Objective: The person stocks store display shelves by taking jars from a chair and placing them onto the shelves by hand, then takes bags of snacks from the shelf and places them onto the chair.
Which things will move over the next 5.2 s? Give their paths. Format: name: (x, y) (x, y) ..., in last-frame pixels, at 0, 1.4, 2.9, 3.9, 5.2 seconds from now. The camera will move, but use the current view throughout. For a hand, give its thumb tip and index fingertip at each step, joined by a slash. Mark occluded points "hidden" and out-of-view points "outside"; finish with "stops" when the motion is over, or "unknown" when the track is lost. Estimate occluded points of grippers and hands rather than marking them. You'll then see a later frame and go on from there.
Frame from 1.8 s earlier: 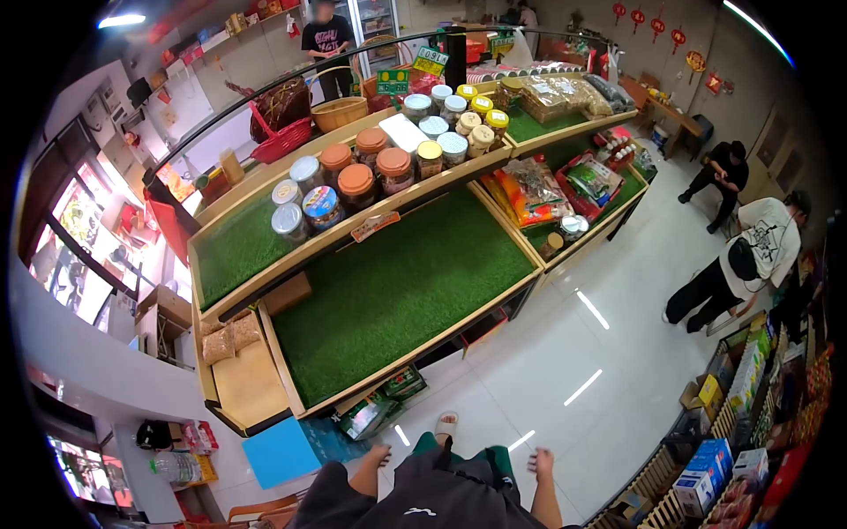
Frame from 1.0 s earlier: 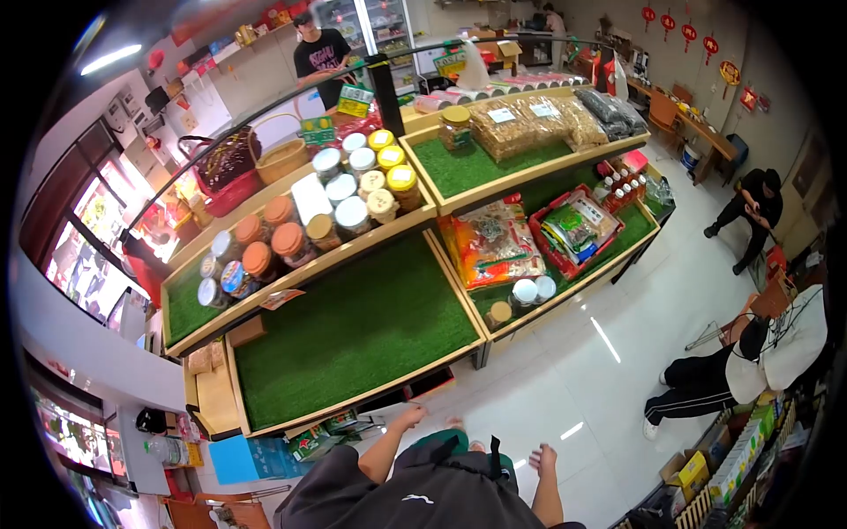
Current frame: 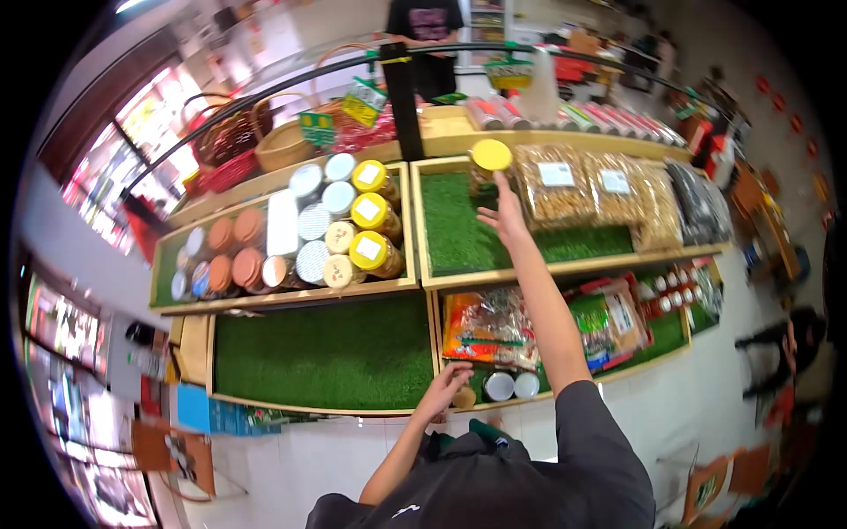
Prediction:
jar with mustard-yellow lid: (490, 168) (474, 395) (251, 481) (186, 488) (159, 451)
left hand: (467, 374)/(470, 365) (461, 408)/(457, 387) (248, 489)/(261, 480) (190, 493)/(200, 487) (163, 456)/(170, 455)
right hand: (500, 177)/(499, 188) (476, 410)/(496, 366) (251, 471)/(267, 454) (177, 480)/(191, 474) (156, 447)/(166, 443)

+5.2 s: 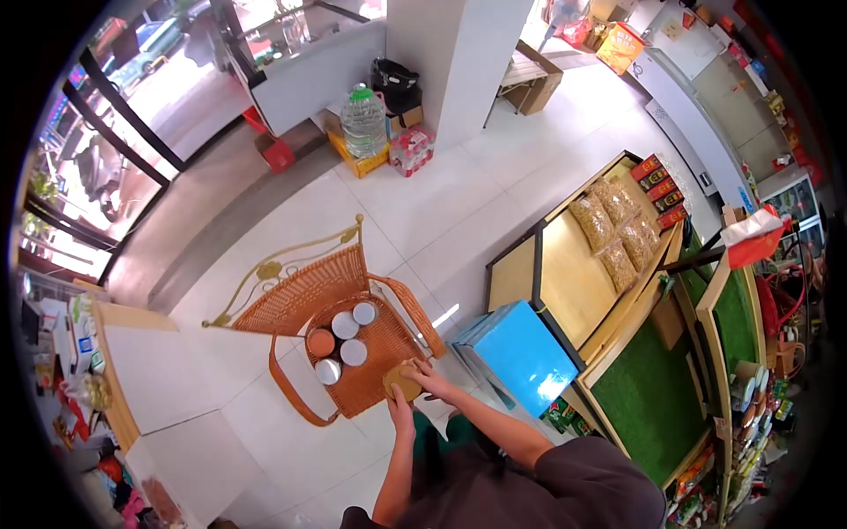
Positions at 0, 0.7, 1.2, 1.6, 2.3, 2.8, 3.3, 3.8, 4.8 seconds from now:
jar with mustard-yellow lid: (402, 382) (375, 334) stops
left hand: (393, 388)/(396, 382) (376, 349)/(380, 353) (366, 378)/(368, 382) (390, 370)/(383, 372) (536, 505)/(534, 501) (559, 473)/(552, 470) (594, 528)/(592, 522) (614, 520)/(611, 515) (730, 501)/(730, 498)
right hand: (405, 374)/(414, 361) (373, 322)/(387, 324) (410, 380)/(416, 374) (468, 462)/(466, 460) outside outside outside outside (708, 520)/(709, 518)

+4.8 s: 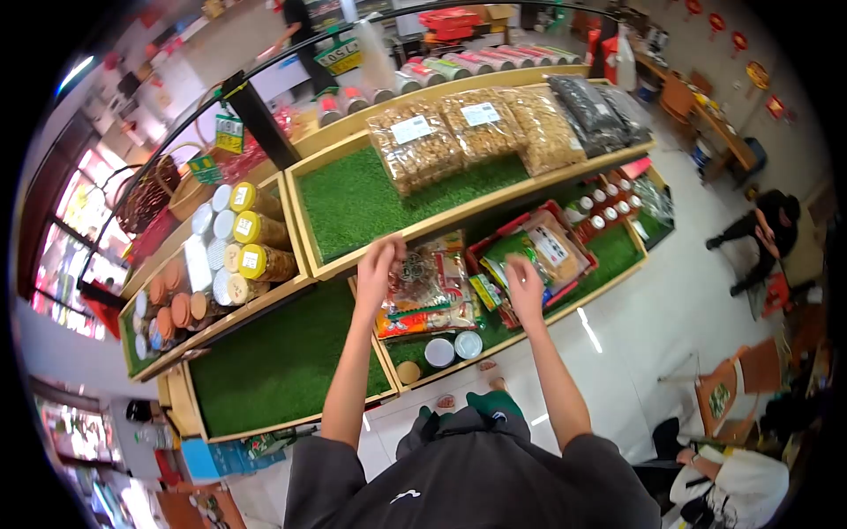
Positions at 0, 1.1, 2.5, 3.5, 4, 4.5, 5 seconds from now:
clear bag of golden snack bars with white label: (414, 147) (416, 149) (398, 479) outside outside outside outside
left hand: (393, 248)/(400, 240) (402, 162)/(378, 170) (416, 511)/(402, 501) outside outside outside outside
right hand: (510, 271)/(511, 265) (446, 194)/(452, 185) (405, 465)/(393, 449) outside/(312, 524) outside outside outside

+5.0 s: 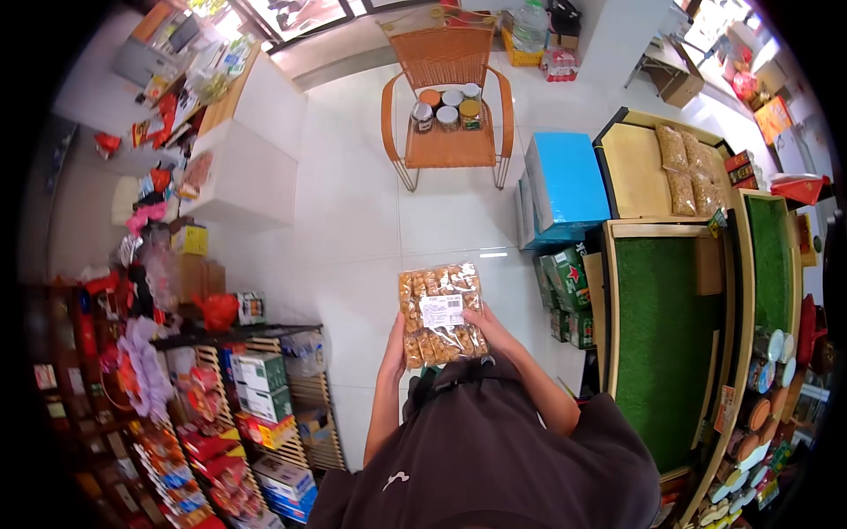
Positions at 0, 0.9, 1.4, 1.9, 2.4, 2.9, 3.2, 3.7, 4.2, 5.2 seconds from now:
clear bag of golden snack bars with white label: (442, 315) (434, 166) (426, 145) (428, 140) (428, 140) hidden hidden hidden hidden hidden
left hand: (399, 314)/(415, 310) (420, 160)/(422, 163) (412, 148)/(412, 154) (406, 141)/(400, 153) (457, 181)/(457, 178) (536, 299)/(544, 294) (547, 296)/(547, 288) (580, 326)/(576, 317) (597, 403)/(594, 392) outside
right hand: (465, 312)/(467, 298) (446, 160)/(447, 170) (436, 134)/(444, 140) (446, 138)/(465, 145) (510, 259)/(518, 273) (397, 400)/(393, 395) (421, 374)/(413, 370) (529, 453)/(526, 452) (471, 454)/(464, 446) outside/(476, 523)

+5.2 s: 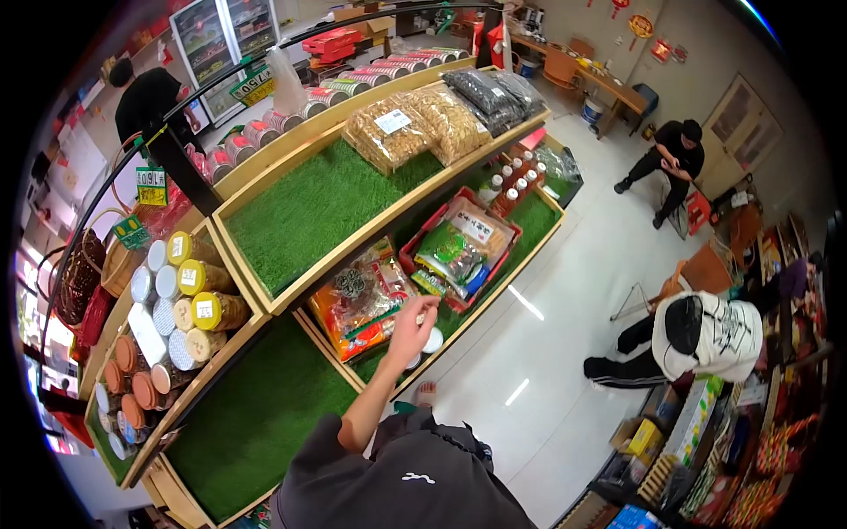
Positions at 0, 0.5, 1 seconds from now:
left hand: (433, 311)/(434, 303) (380, 162)/(373, 173) (385, 129)/(377, 145)
right hand: (501, 480)/(499, 480) (532, 361)/(529, 364) (550, 309)/(547, 315)

